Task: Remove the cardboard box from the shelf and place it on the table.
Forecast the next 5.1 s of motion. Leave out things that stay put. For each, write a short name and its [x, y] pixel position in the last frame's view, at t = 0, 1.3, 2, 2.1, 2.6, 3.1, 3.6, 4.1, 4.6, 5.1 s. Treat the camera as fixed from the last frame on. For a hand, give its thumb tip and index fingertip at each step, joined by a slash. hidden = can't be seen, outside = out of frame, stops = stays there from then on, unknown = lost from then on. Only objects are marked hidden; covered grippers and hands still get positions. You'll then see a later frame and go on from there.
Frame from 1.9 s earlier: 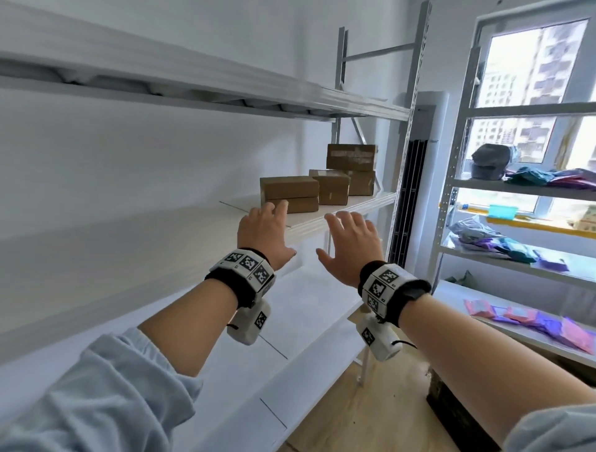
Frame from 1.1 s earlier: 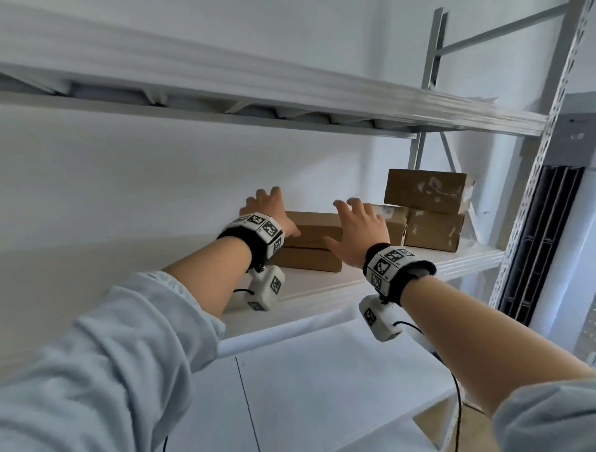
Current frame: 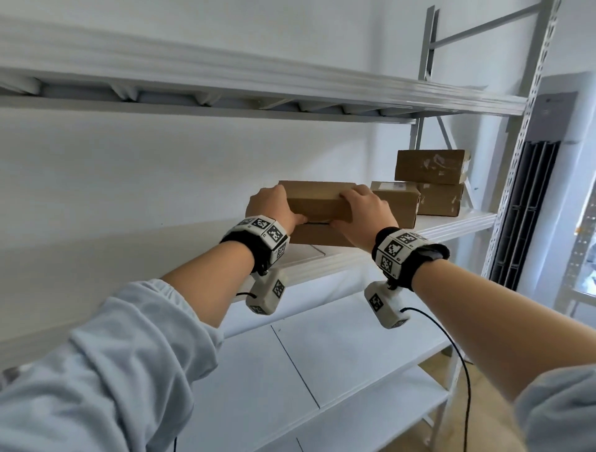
flat plain cardboard box: [319, 211] outside outside outside outside outside outside outside stops

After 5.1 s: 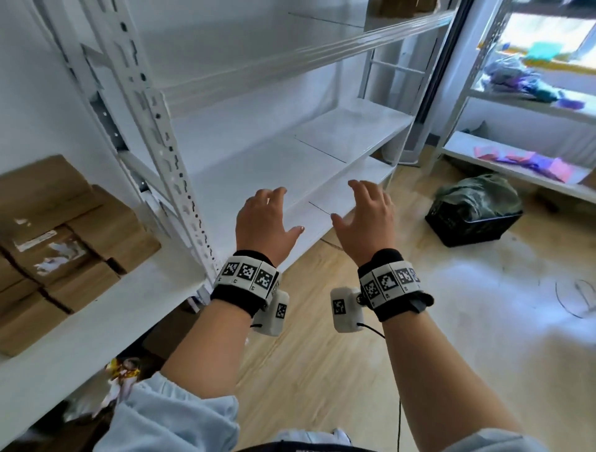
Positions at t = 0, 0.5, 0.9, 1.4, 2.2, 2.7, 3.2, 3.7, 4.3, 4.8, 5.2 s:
cardboard box with white shipping label: [391, 7] [391, 7] [391, 7] [391, 7] [391, 7] outside outside outside [402, 5] [426, 17] [429, 89]
left hand: [302, 224]/[281, 189] [375, 180]/[360, 155] [386, 125]/[376, 102] [412, 85]/[405, 64] outside outside outside outside [418, 17]/outside [452, 35]/[428, 6] [473, 114]/[446, 82]
right hand: [334, 216]/[350, 186] [399, 182]/[413, 159] [400, 125]/[411, 107] [422, 88]/[434, 72] [428, 3]/outside outside outside outside [425, 24]/[427, 1] [456, 45]/[461, 14] [471, 124]/[472, 87]

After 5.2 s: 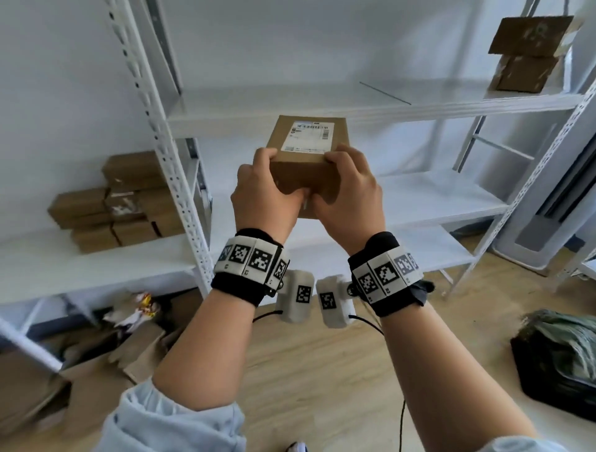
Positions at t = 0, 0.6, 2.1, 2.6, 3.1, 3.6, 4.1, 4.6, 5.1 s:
cardboard box with white shipping label: [308, 158] [101, 161] [82, 177] [77, 176] [80, 181] stops
left hand: [309, 186]/[277, 151] [84, 192]/[34, 159] [74, 190]/[55, 179] [66, 191]/[48, 177] [48, 203]/[32, 182] [95, 204]/[91, 177] [254, 215]/[254, 171] [383, 199]/[387, 153] [477, 129]/[480, 92]
right hand: [315, 195]/[326, 163] [92, 201]/[103, 167] [80, 191]/[83, 179] [79, 190]/[81, 172] [67, 197]/[72, 176] [121, 205]/[131, 179] [262, 217]/[286, 186] [391, 204]/[425, 167] [488, 140]/[520, 103]

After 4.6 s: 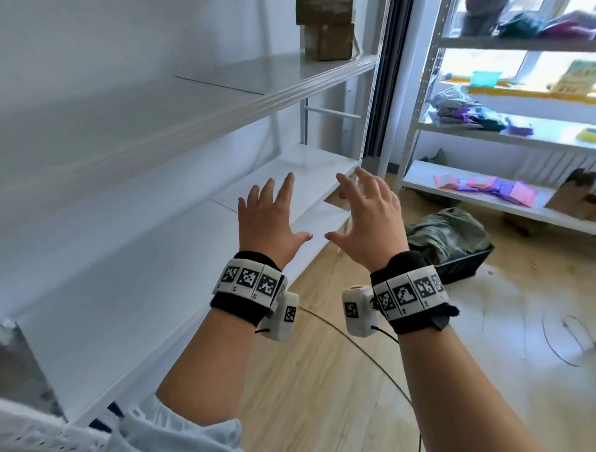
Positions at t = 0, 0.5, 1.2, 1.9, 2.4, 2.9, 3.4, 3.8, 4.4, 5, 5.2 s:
long cardboard box with torn label: [324, 11] [324, 11] [324, 11] outside [307, 8] [291, 12] [253, 31] [243, 60] [210, 128] outside outside
left hand: [311, 232]/[287, 172] [339, 108]/[326, 68] [351, 43]/[336, 7] [342, 27]/outside [337, 25]/outside [324, 33]/outside [292, 53]/outside [295, 83]/[268, 15] [287, 158]/[227, 72] unknown
right hand: [325, 235]/[342, 176] [355, 118]/[368, 74] [357, 47]/[363, 12] [346, 23]/outside [339, 24]/outside [321, 20]/outside [288, 38]/outside [294, 62]/[288, 3] [274, 126]/[258, 45] outside unknown

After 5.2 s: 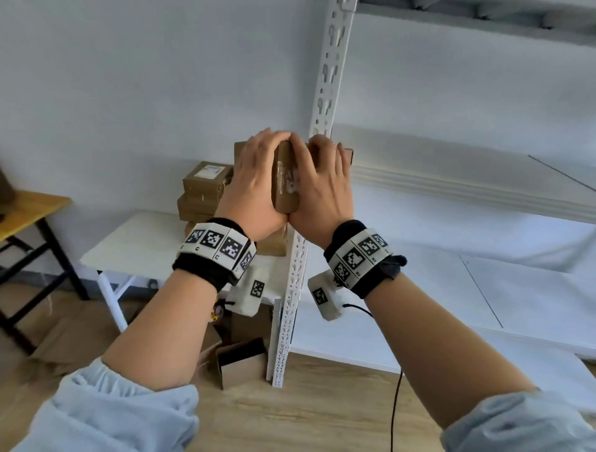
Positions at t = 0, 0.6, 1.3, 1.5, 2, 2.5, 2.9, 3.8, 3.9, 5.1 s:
long cardboard box with torn label: [291, 174] [247, 144] [232, 139] [213, 153] [215, 159] stops
left hand: [297, 205]/[284, 136] [233, 161]/[232, 113] [218, 157]/[213, 125] [204, 168]/[196, 138] [216, 175]/[204, 145] [258, 221]/[253, 183] [354, 277]/[353, 228] outside outside outside
right hand: [290, 198]/[296, 139] [243, 162]/[254, 114] [229, 157]/[231, 131] [208, 170]/[212, 142] [227, 182]/[232, 155] [269, 221]/[276, 189] [368, 280]/[391, 245] outside outside outside

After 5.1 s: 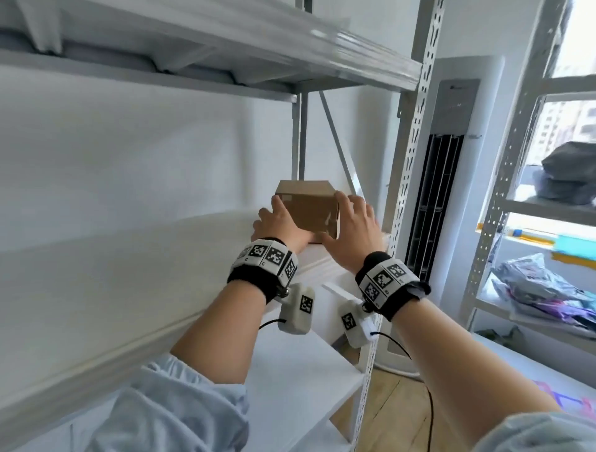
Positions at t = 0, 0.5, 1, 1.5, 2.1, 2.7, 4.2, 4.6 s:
small taped cardboard box: [306, 208] [312, 209] [299, 227] [138, 332] hidden hidden hidden hidden
left hand: [323, 235]/[275, 198] [305, 211]/[278, 197] [277, 248]/[249, 220] [63, 437]/outside unknown
right hand: [319, 233]/[338, 195] [325, 217]/[332, 187] [319, 280]/[324, 217] [190, 445]/[158, 335] unknown

